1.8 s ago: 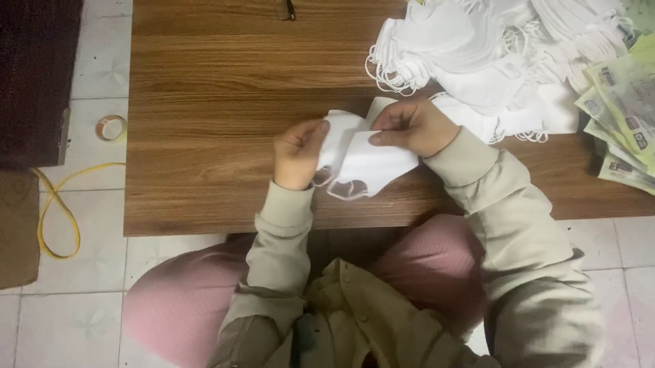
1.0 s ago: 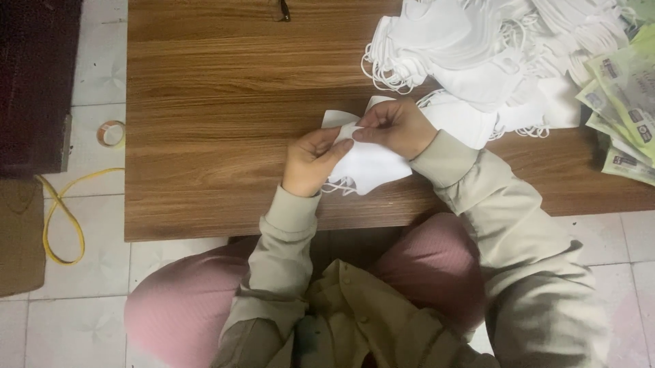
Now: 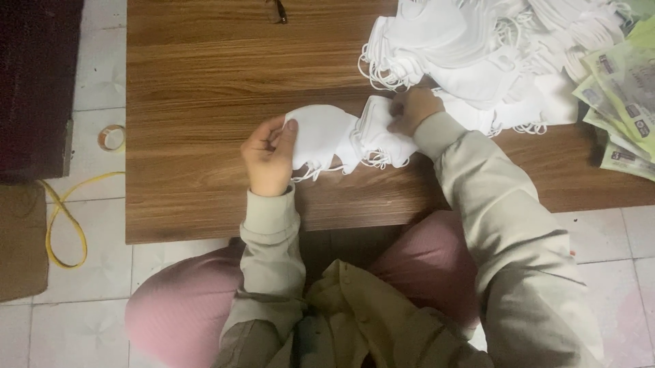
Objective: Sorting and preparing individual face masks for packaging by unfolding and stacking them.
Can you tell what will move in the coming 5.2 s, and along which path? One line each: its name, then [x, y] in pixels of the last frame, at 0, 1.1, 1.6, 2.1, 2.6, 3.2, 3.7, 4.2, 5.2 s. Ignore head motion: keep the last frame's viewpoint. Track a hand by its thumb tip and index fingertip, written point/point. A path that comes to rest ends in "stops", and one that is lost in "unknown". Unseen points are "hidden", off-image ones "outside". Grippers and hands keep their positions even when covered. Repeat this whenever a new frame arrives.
stack of white face masks: [315, 137] [346, 158] [340, 146] [308, 133] [314, 135] [342, 156] [348, 157] [347, 152] [300, 123]
white face mask: [385, 127] [357, 156] hidden hidden hidden hidden hidden hidden hidden
white face mask: hidden hidden hidden [381, 125] [382, 127] [361, 154] [357, 154] hidden hidden
left hand: [290, 122]/[288, 117] [327, 131]/[329, 124] [320, 129]/[320, 122] [283, 120]/[283, 113] [286, 121]/[287, 115] [320, 131]/[322, 123] [340, 139]/[330, 119] [340, 148]/[340, 127] [291, 125]/[284, 110]
right hand: [392, 128]/[394, 113] [352, 134]/[354, 127] [359, 120]/[360, 118] [391, 126]/[394, 107] [391, 121]/[390, 109] [357, 142]/[358, 134] [350, 139]/[353, 132] [353, 145]/[355, 129] [385, 127]/[389, 107]

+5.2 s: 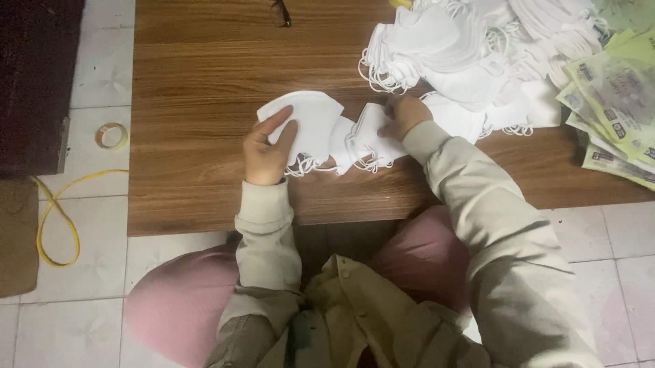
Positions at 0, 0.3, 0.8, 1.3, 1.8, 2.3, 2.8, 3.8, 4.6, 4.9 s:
stack of white face masks: [305, 125] [308, 129] [310, 135] [338, 153] [310, 136] [313, 137] [317, 140] [320, 139] [316, 136] [313, 137]
white face mask: [372, 133] [373, 133] [376, 113] [353, 151] hidden hidden hidden hidden hidden hidden
left hand: [297, 126]/[290, 111] [296, 124]/[296, 114] [298, 124]/[299, 117] [339, 138]/[329, 132] [291, 124]/[295, 121] [297, 125]/[300, 123] [306, 126]/[309, 125] [308, 127]/[306, 123] [291, 123]/[291, 121] [289, 124]/[290, 122]
right hand: [384, 133]/[387, 114] [384, 127]/[387, 117] [391, 92]/[391, 89] [353, 124]/[351, 122] [386, 127]/[391, 111] [386, 120]/[387, 111] [375, 119]/[374, 113] [382, 117]/[383, 108] [390, 119]/[393, 119] [389, 119]/[392, 121]

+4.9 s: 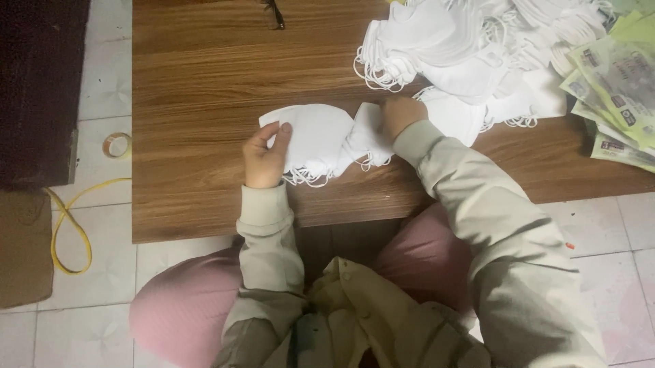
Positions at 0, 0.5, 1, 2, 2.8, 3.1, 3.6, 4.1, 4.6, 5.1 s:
stack of white face masks: [310, 138] [311, 140] [309, 140] [335, 156] [302, 142] [314, 146] [319, 149] [319, 148] [324, 149] [326, 151]
white face mask: [369, 131] [369, 131] [374, 134] [353, 153] hidden hidden hidden hidden hidden hidden
left hand: [285, 127]/[287, 125] [290, 128]/[288, 126] [289, 127]/[290, 126] [319, 136]/[323, 136] [279, 130]/[278, 128] [292, 131]/[289, 130] [295, 132]/[295, 133] [295, 133]/[295, 132] [298, 134]/[296, 134] [302, 135]/[302, 135]
right hand: [387, 116]/[390, 118] [389, 122]/[392, 115] [390, 117]/[390, 115] [355, 135]/[354, 130] [390, 128]/[389, 111] [382, 119]/[382, 108] [388, 105]/[390, 101] [388, 125]/[390, 108] [391, 120]/[392, 93] [396, 126]/[396, 104]

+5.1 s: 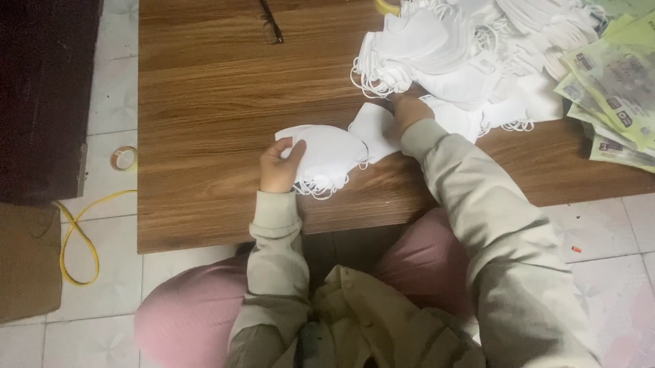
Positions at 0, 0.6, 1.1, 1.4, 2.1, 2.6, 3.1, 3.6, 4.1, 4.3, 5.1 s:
stack of white face masks: [324, 156] [325, 156] [324, 153] [320, 157] [331, 159] [310, 145] [304, 141] [328, 161] [308, 145] [308, 147] [315, 151]
white face mask: [374, 131] [373, 130] [372, 109] [355, 116] [343, 154] hidden hidden hidden hidden hidden hidden
white face mask: hidden hidden hidden hidden [369, 111] [369, 127] [367, 99] [343, 157] hidden hidden hidden
white face mask: hidden hidden hidden hidden hidden [350, 155] [350, 155] [350, 155] [350, 155] [348, 159] [355, 121]
left hand: [301, 141]/[301, 141] [302, 141]/[302, 142] [303, 140]/[298, 136] [302, 135]/[303, 132] [316, 139]/[320, 135] [280, 133]/[273, 116] [281, 139]/[274, 123] [318, 142]/[317, 140] [273, 134]/[277, 136] [274, 134]/[278, 137] [296, 136]/[298, 136]
right hand: [393, 131]/[393, 110] [392, 132]/[392, 107] [389, 90]/[392, 82] [369, 102]/[370, 97] [346, 144]/[348, 136] [380, 129]/[382, 105] [387, 90]/[387, 83] [345, 139]/[344, 131] [348, 146]/[356, 139] [350, 146]/[352, 140] [376, 105]/[374, 99]

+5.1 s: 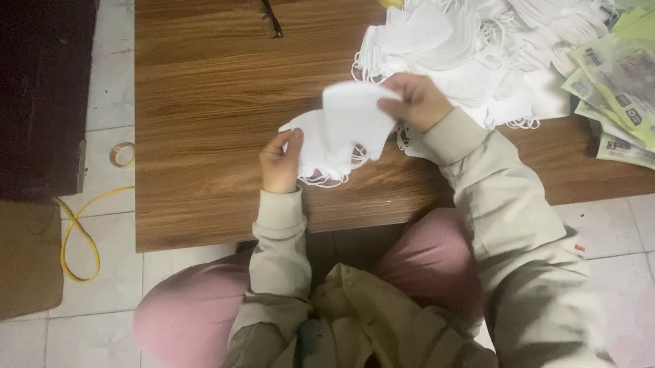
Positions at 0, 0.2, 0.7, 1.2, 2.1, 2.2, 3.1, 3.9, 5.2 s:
stack of white face masks: [317, 147] [330, 148] [324, 142] [307, 137] [321, 147] [319, 145] [329, 141] [247, 143] [305, 138]
white face mask: [358, 117] [346, 138] hidden hidden hidden hidden hidden hidden hidden
white face mask: hidden hidden hidden [357, 127] [380, 100] [377, 96] hidden hidden hidden
white face mask: hidden hidden hidden hidden hidden hidden hidden [308, 150] [360, 110]
left hand: [298, 132]/[300, 132] [304, 131]/[311, 132] [297, 131]/[299, 133] [271, 128]/[275, 130] [298, 136]/[298, 137] [299, 135]/[300, 134] [301, 131]/[296, 126] [233, 134]/[230, 117] [287, 131]/[287, 122]
right hand: [380, 100]/[378, 95] [366, 120]/[366, 115] [364, 108]/[361, 109] [359, 137]/[366, 101] [406, 81]/[402, 72] [403, 80]/[399, 73] [358, 118]/[355, 116] [316, 153]/[330, 127] [381, 93]/[381, 88]

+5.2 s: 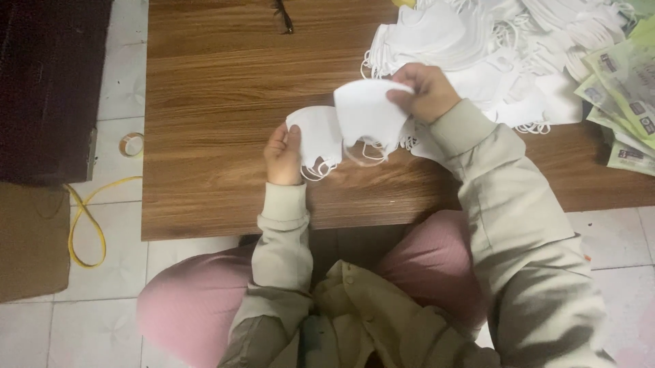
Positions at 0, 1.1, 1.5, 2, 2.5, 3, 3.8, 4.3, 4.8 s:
stack of white face masks: [313, 137] [320, 135] [317, 134] [311, 135] [334, 142] [334, 144] [331, 145] [325, 145] [327, 139]
white face mask: hidden [380, 105] [378, 105] [365, 115] [341, 138] hidden hidden hidden hidden
white face mask: hidden hidden hidden hidden [394, 94] [394, 94] [379, 104] [352, 125] hidden
left hand: [294, 130]/[295, 120] [290, 126]/[290, 117] [286, 125]/[285, 118] [290, 129]/[289, 119] [304, 129]/[305, 121] [308, 131]/[310, 123] [312, 141]/[311, 122] [305, 125]/[313, 123] [296, 128]/[299, 129]
right hand: [392, 94]/[392, 89] [390, 101]/[396, 76] [391, 114]/[400, 73] [380, 99]/[377, 92] [349, 127]/[350, 121] [349, 121]/[349, 118] [402, 98]/[400, 84] [371, 105]/[369, 102] [389, 97]/[388, 89]

